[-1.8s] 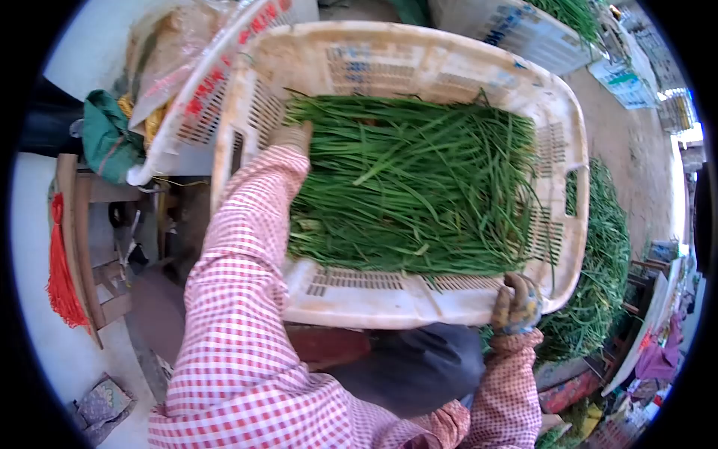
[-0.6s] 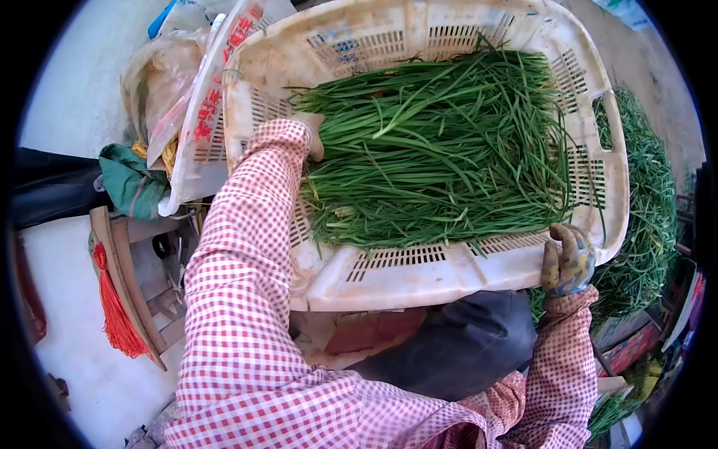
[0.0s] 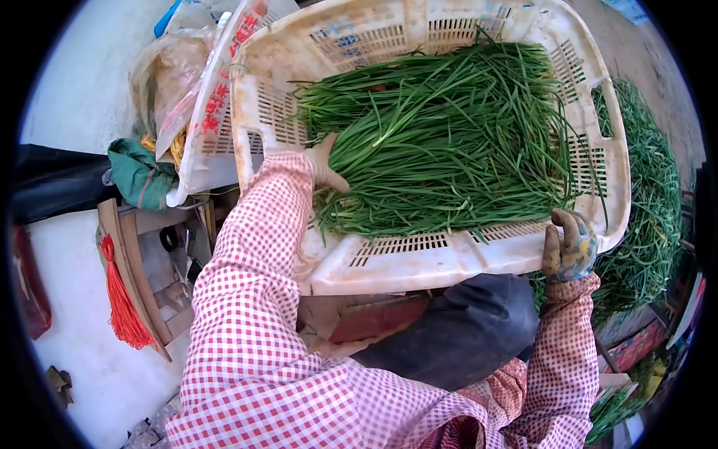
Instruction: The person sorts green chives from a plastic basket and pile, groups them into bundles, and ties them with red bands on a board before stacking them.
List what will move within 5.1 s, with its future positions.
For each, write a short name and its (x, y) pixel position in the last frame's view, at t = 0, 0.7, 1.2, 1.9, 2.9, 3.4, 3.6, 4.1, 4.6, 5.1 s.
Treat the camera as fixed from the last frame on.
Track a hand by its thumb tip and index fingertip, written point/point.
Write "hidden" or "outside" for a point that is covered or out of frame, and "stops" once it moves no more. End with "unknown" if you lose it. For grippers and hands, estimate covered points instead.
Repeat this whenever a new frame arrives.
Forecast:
white plastic basket: (429, 140) (455, 138) (440, 133) (449, 140) stops
bunch of green chives: (409, 146) (420, 136) (415, 148) (403, 170) (567, 268) (566, 324) (566, 332) (590, 368) (610, 386) (583, 416)
left hand: (345, 188)/(332, 135) (333, 176)/(333, 126) (339, 198)/(328, 154) (366, 210)/(387, 201) (565, 387)/(546, 355) (535, 412)/(532, 372) (560, 369)/(558, 353) (555, 424)/(570, 388) (543, 399)/(573, 369) (542, 428)/(562, 402)
right hand: (554, 225)/(559, 212) (550, 229)/(559, 214) (550, 226)/(557, 211) (415, 242)/(439, 223) (571, 358)/(558, 312) (545, 391)/(531, 352) (541, 398)/(534, 356) (512, 441)/(570, 394) (584, 415)/(604, 385) (574, 416)/(582, 406)

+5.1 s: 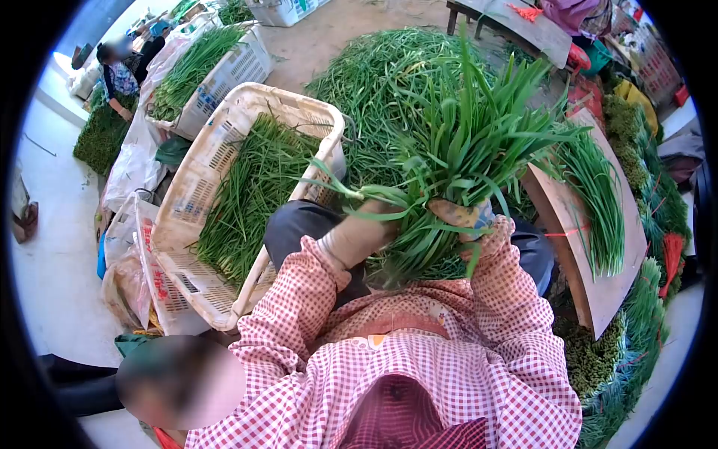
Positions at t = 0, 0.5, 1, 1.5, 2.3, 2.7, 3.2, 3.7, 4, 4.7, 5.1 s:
bunch of green chives: (454, 174) (498, 175) (423, 172) (437, 149) (443, 186) (408, 228) (368, 185) (391, 261) (387, 263) (377, 253) hidden
left hand: (398, 224)/(408, 199) (234, 166)/(230, 155) (449, 212)/(453, 175) (440, 164)/(447, 142) (398, 224)/(399, 226) (378, 202)/(413, 213) (361, 234)/(372, 212) (366, 333)/(383, 307) (371, 333)/(381, 297) (376, 303)/(385, 284) unknown
right hand: (465, 187)/(443, 175) (501, 176)/(472, 167) (425, 195)/(410, 176) (442, 222)/(459, 161) (425, 200)/(428, 187) (384, 249)/(381, 228) (442, 227)/(400, 217) (461, 170)/(447, 173) (525, 125)/(518, 129) (403, 250)/(400, 240) (470, 161)/(471, 149)

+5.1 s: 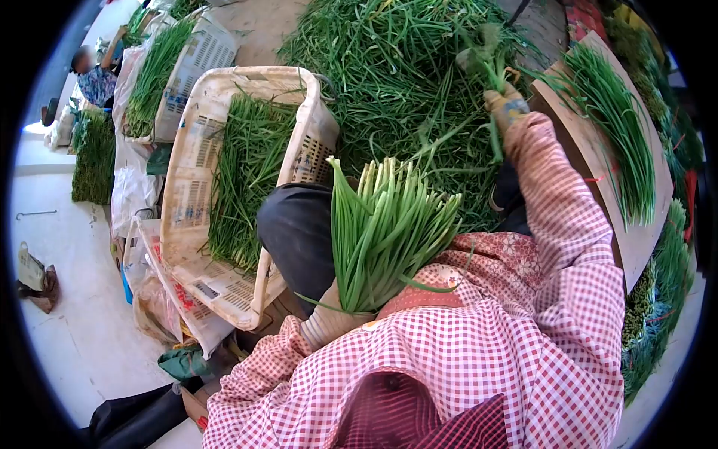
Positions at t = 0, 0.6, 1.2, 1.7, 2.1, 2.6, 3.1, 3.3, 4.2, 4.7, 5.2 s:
bunch of green chives: hidden hidden hidden hidden (385, 229) hidden hidden hidden (351, 238) (326, 250) (289, 239)
right hand: (475, 100)/(473, 85) (441, 127)/(440, 129) (413, 128)/(418, 143) (417, 88)/(414, 97) (360, 186)/(365, 190) (465, 83)/(467, 75) (438, 133)/(430, 127) (476, 122)/(462, 125) (394, 220)/(391, 200) (458, 121)/(461, 103) (428, 163)/(421, 151)

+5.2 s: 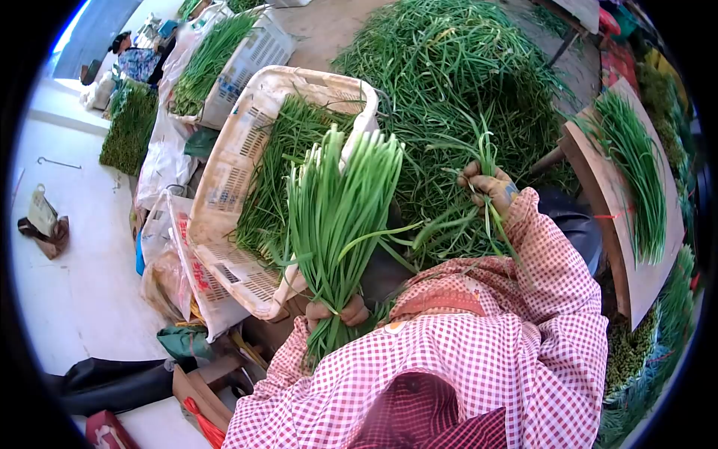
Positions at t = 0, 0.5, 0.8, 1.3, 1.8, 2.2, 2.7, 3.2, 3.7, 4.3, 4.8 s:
bunch of green chives: (339, 230) (379, 236) (388, 241) (338, 206) (447, 267) (459, 262) (434, 242) (433, 245) (425, 241) (402, 245) (411, 241)
left hand: (324, 309)/(343, 273) (367, 324)/(381, 269) (364, 335)/(383, 280) (345, 306)/(352, 263) (390, 321)/(399, 253) (415, 320)/(426, 267) (418, 292)/(405, 255) (417, 294)/(403, 259) (417, 294)/(406, 258) (401, 297)/(385, 265) (401, 289)/(393, 267)
right hand: (471, 183)/(466, 171) (427, 221)/(412, 209) (512, 106)/(501, 111) (476, 152)/(432, 156) (504, 163)/(466, 155) (478, 139)/(462, 146) (515, 137)/(506, 129) (492, 126)/(492, 123) (423, 262)/(431, 237) (550, 115)/(536, 114) (474, 235)/(456, 209)

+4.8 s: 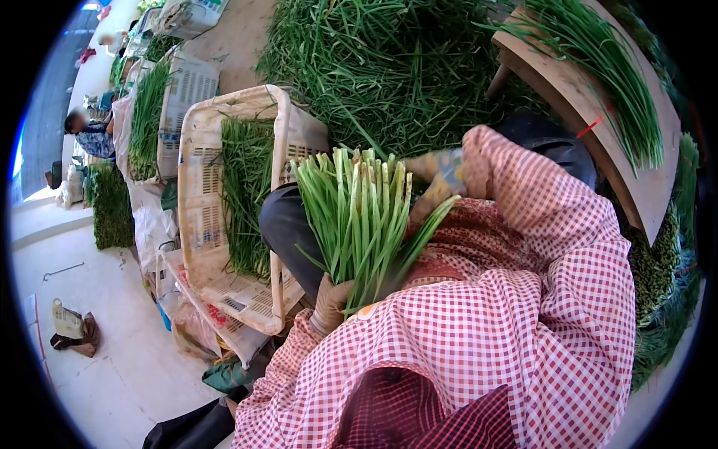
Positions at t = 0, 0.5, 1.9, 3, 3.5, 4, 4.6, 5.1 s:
bunch of green chives: (361, 227) (372, 223) (386, 218) (391, 212) (387, 219) (357, 228) (357, 235) (353, 233)
left hand: (362, 281)/(356, 257) (377, 272)/(355, 245) (381, 273)/(365, 236) (382, 268)/(369, 235) (381, 280)/(367, 237) (356, 291)/(360, 266) (354, 280)/(359, 261) (357, 274)/(357, 253)
right hand: (409, 209)/(388, 182) (397, 196)/(395, 145) (382, 166)/(376, 169) (386, 156)/(389, 154) (432, 76)/(431, 66) (457, 202)/(437, 145) (406, 184)/(390, 172) (380, 192)/(378, 179)

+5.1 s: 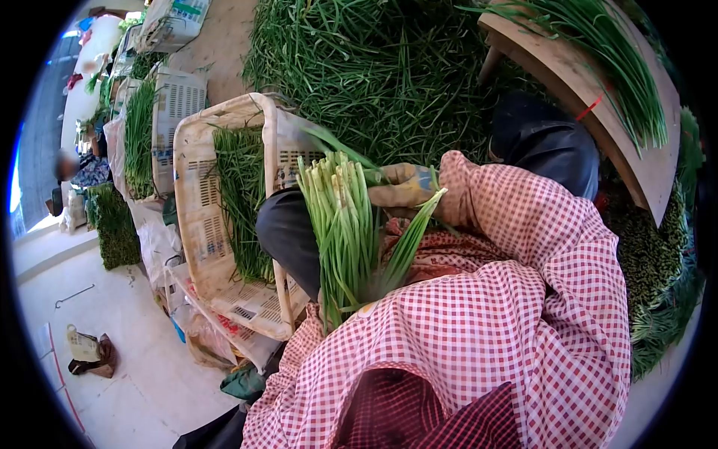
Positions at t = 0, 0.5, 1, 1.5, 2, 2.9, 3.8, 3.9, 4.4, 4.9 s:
bunch of green chives: (350, 238) (353, 236) (348, 226) (354, 228) (357, 228) (350, 226) (353, 245) (354, 247) (366, 227) (359, 221)
left hand: (357, 279)/(357, 256) (360, 277)/(355, 250) (354, 279)/(343, 253) (361, 276)/(342, 256) (359, 275)/(339, 253) (354, 278)/(343, 247) (359, 268)/(372, 239) (360, 269)/(374, 240) (375, 289)/(363, 238) (363, 287)/(354, 248)
right hand: (372, 195)/(370, 180) (393, 102)/(381, 111) (392, 109)/(386, 123) (412, 70)/(417, 74) (421, 119)/(423, 116) (424, 192)/(419, 191) (381, 258)/(356, 249) (377, 255)/(358, 247) (377, 127)/(374, 134) (447, 131)/(444, 109)

